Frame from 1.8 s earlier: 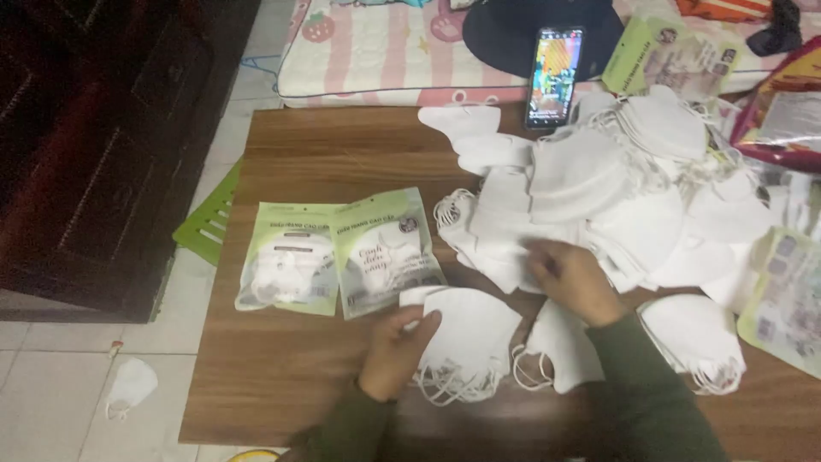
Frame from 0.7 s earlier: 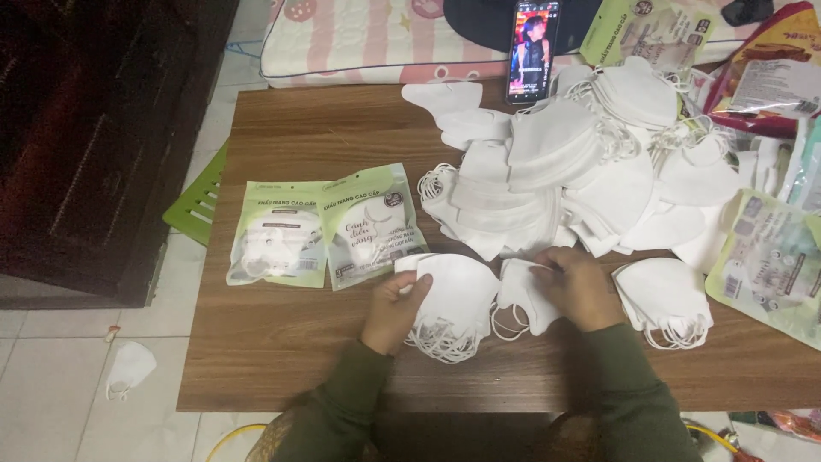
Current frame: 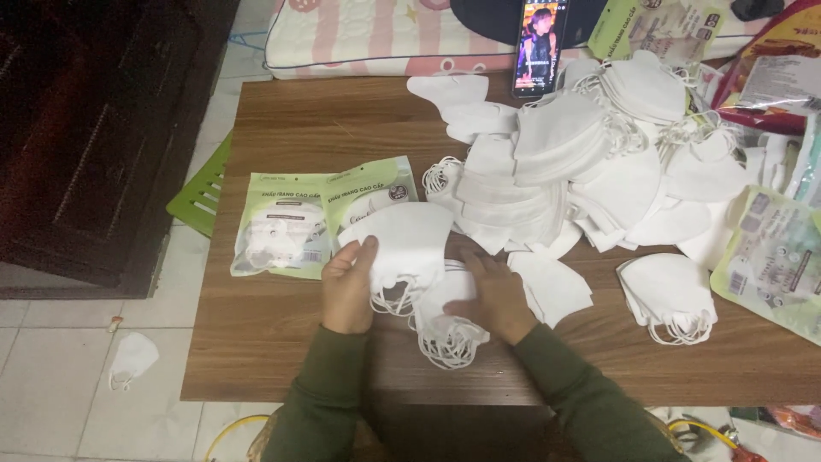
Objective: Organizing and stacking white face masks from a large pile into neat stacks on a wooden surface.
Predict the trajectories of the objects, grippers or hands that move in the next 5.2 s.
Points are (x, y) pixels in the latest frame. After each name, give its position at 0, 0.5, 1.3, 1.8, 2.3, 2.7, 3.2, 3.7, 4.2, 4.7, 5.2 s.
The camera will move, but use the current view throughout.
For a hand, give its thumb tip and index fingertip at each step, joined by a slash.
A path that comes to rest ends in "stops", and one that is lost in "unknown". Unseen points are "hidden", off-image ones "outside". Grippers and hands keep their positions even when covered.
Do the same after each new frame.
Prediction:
stack of white face masks: (404, 246) (419, 257) (442, 279) (446, 293) (455, 301) (460, 294) (459, 294) (450, 290) (454, 301) (459, 296) (460, 295)
thick stack of white face masks: (449, 318) (509, 290) (550, 276) stops
white face mask: hidden hidden (546, 255) (488, 297) (475, 306) hidden hidden hidden hidden hidden hidden
white face mask: hidden hidden hidden hidden hidden (543, 260) (542, 261) (511, 298) (480, 312) hidden hidden
left hand: (366, 238)/(372, 241) (382, 247)/(388, 250) (420, 262)/(426, 268) (437, 272)/(444, 273) (449, 284)/(455, 283) (438, 277)/(445, 277) (436, 275)/(442, 276) (435, 273)/(441, 273) (448, 283)/(455, 283) (440, 282)/(446, 280) (440, 278)/(446, 279)
right hand: (447, 307)/(464, 251) (513, 287)/(521, 244) (566, 245)/(571, 236) (496, 276)/(497, 267) (480, 282)/(482, 279) (550, 263)/(560, 236) (551, 265)/(564, 251) (515, 279)/(517, 267) (483, 289)/(487, 283) (542, 263)/(551, 240) (553, 263)/(559, 245)

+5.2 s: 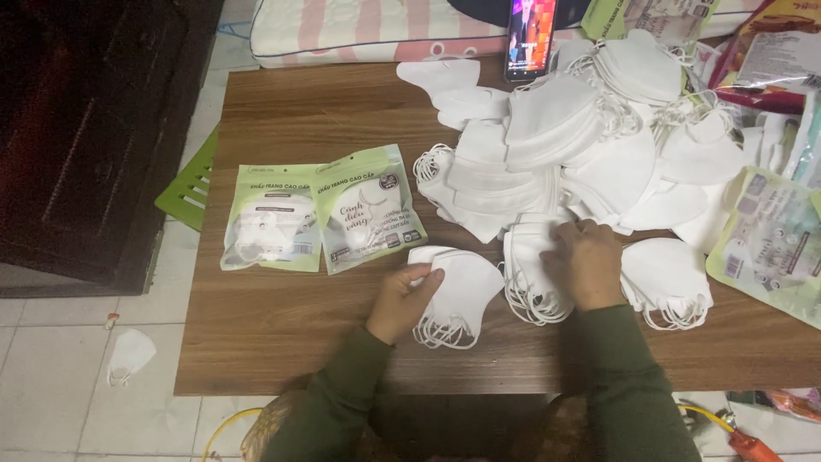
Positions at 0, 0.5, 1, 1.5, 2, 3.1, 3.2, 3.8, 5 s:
white face mask: (536, 250) (542, 254) (547, 256) (545, 256) (511, 289) (474, 299) hidden hidden hidden
white face mask: hidden hidden hidden hidden hidden hidden (543, 259) (548, 262) (529, 271)
right hand: (550, 256)/(556, 237) (558, 253)/(566, 239) (573, 242)/(570, 233) (565, 238)/(570, 234) (523, 266)/(524, 254) (508, 262)/(512, 249) (549, 249)/(554, 228) (565, 247)/(571, 234) (552, 238)/(549, 231)

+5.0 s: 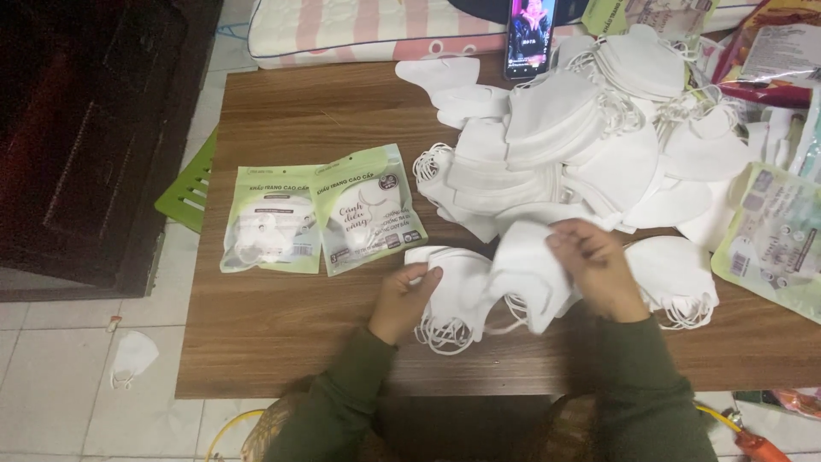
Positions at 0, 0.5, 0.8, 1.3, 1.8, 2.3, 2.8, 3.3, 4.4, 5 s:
stack of white face masks: (454, 290) (452, 295) (459, 298) (467, 298) (462, 295) (443, 295) (456, 298) (466, 299) (467, 270) (443, 255)
white face mask: (529, 272) (475, 296) (470, 296) hidden hidden hidden hidden hidden hidden hidden
white face mask: hidden hidden hidden (529, 238) (537, 242) (481, 290) (473, 295) hidden hidden hidden
left hand: (435, 271)/(440, 271) (438, 269)/(446, 272) (446, 276)/(448, 277) (445, 278)/(446, 276) (441, 276)/(442, 275) (439, 270)/(445, 272) (446, 272)/(447, 271) (447, 281)/(447, 279) (448, 248)/(442, 249) (409, 236)/(431, 220)
right hand: (551, 239)/(549, 231) (488, 272)/(480, 269) (486, 270)/(481, 261) (529, 253)/(544, 193) (562, 226)/(567, 218) (496, 268)/(494, 264) (485, 273)/(484, 271) (546, 255)/(555, 230) (560, 234)/(562, 221) (571, 229)/(569, 221)

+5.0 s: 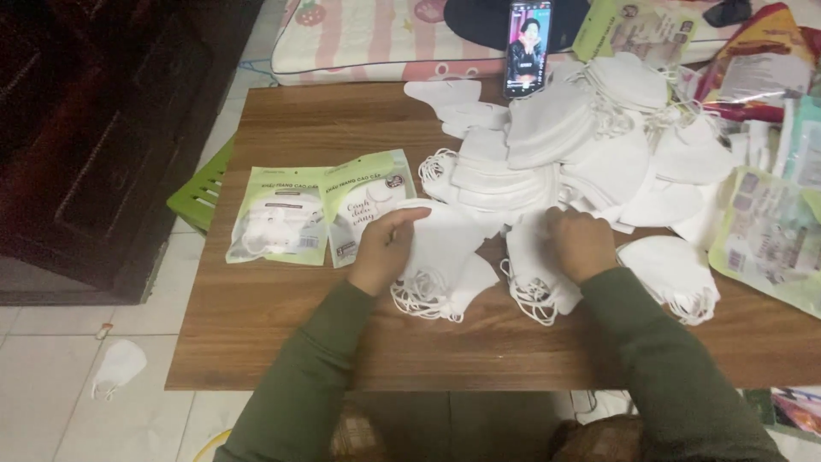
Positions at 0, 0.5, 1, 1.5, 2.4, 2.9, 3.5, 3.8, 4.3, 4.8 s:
stack of white face masks: (439, 244) (428, 231) (412, 216) (400, 222) (425, 242) (431, 251) (439, 262) (449, 267) (442, 254) (441, 256)
small stack of white face masks: (459, 285) (459, 285) (459, 285) (423, 286) hidden hidden hidden hidden hidden hidden
white face mask: (536, 246) (518, 225) (435, 236) hidden hidden hidden hidden hidden hidden hidden
white face mask: hidden hidden hidden hidden (527, 228) (491, 245) (472, 259) (468, 267) hidden hidden
left hand: (407, 224)/(428, 211) (419, 221)/(426, 208) (407, 200)/(410, 198) (371, 199)/(374, 199) (408, 220)/(411, 218) (422, 219)/(429, 227) (431, 229)/(442, 236) (437, 234)/(448, 240) (430, 223)/(433, 229) (427, 225)/(435, 230)
right hand: (560, 232)/(557, 226) (543, 208)/(538, 198) (475, 214)/(473, 213) (428, 277)/(444, 246) (550, 201)/(550, 191) (496, 221)/(495, 219) (481, 233)/(482, 227) (473, 240)/(473, 238) (544, 233)/(556, 207) (549, 234)/(555, 212)

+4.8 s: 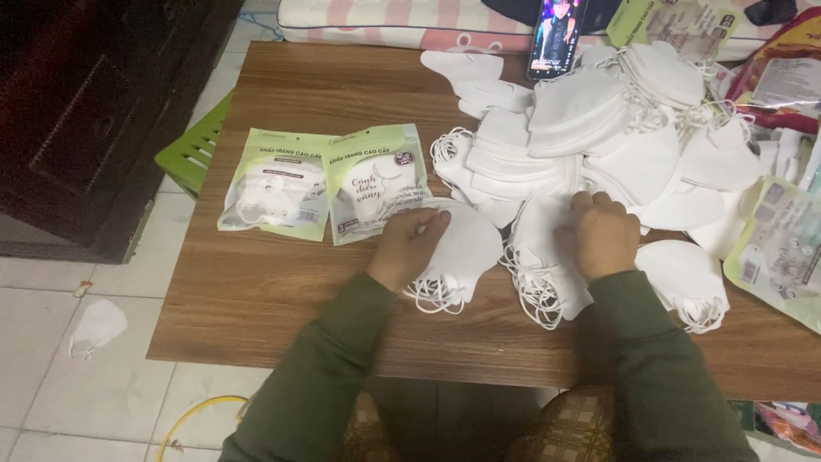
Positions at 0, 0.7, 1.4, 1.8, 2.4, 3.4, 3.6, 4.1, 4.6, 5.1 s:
stack of white face masks: (457, 246) (452, 242) (457, 256) (468, 254) (464, 252) (450, 255) (457, 259) (474, 259) (487, 267) (476, 262)
white face mask: (546, 234) (545, 215) (484, 262) hidden hidden hidden hidden hidden hidden hidden
white face mask: hidden hidden hidden hidden (548, 236) (512, 256) (486, 264) hidden hidden hidden
white face mask: hidden hidden hidden hidden hidden hidden hidden hidden (554, 231) (564, 195)
left hand: (446, 212)/(451, 218) (441, 206)/(444, 211) (455, 217)/(460, 222) (457, 223)/(453, 224) (449, 212)/(449, 213) (451, 213)/(445, 214) (464, 220)/(454, 222) (464, 225)/(457, 222) (477, 233)/(466, 233) (469, 225)/(455, 220)
right hand: (569, 231)/(578, 209) (568, 203)/(576, 194) (498, 241)/(499, 234) (535, 222)/(538, 210) (564, 240)/(578, 209) (526, 224)/(524, 208) (504, 239)/(500, 228) (509, 228)/(510, 219) (567, 232)/(574, 209) (599, 184)/(609, 181)

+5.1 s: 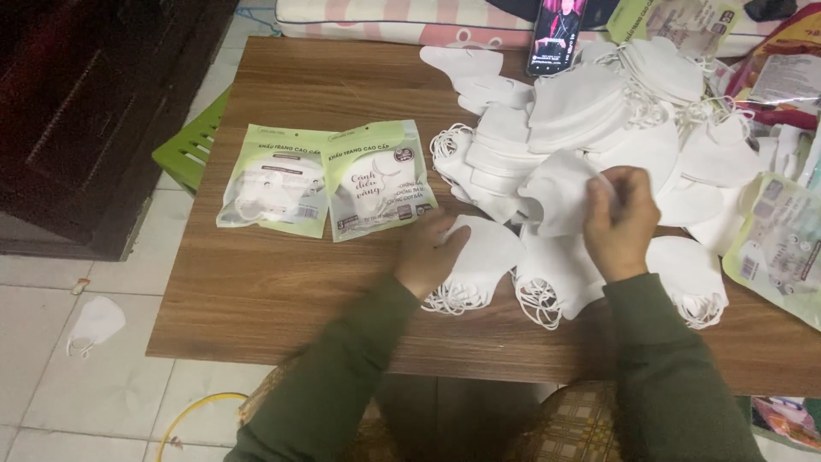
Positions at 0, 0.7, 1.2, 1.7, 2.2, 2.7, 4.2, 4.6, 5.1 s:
stack of white face masks: (475, 259) (457, 259) (470, 253) (467, 252) (463, 249) (459, 242) (450, 227) (441, 230) (461, 239)
white face mask: (562, 193) (488, 251) (486, 248) hidden hidden hidden hidden hidden hidden
white face mask: hidden hidden hidden hidden hidden hidden (549, 222) (498, 247) (476, 247)
left hand: (468, 222)/(453, 217) (463, 213)/(462, 214) (459, 216)/(459, 206) (464, 230)/(478, 221) (461, 213)/(462, 210) (454, 213)/(455, 212) (440, 206)/(445, 202) (461, 209)/(454, 209) (463, 212)/(454, 212)
right hand: (597, 181)/(607, 179) (504, 226)/(508, 221) (476, 246)/(500, 192) (517, 213)/(513, 214) (545, 237)/(549, 217) (505, 242)/(507, 227) (583, 204)/(586, 193) (522, 222)/(521, 213) (516, 220)/(517, 212)

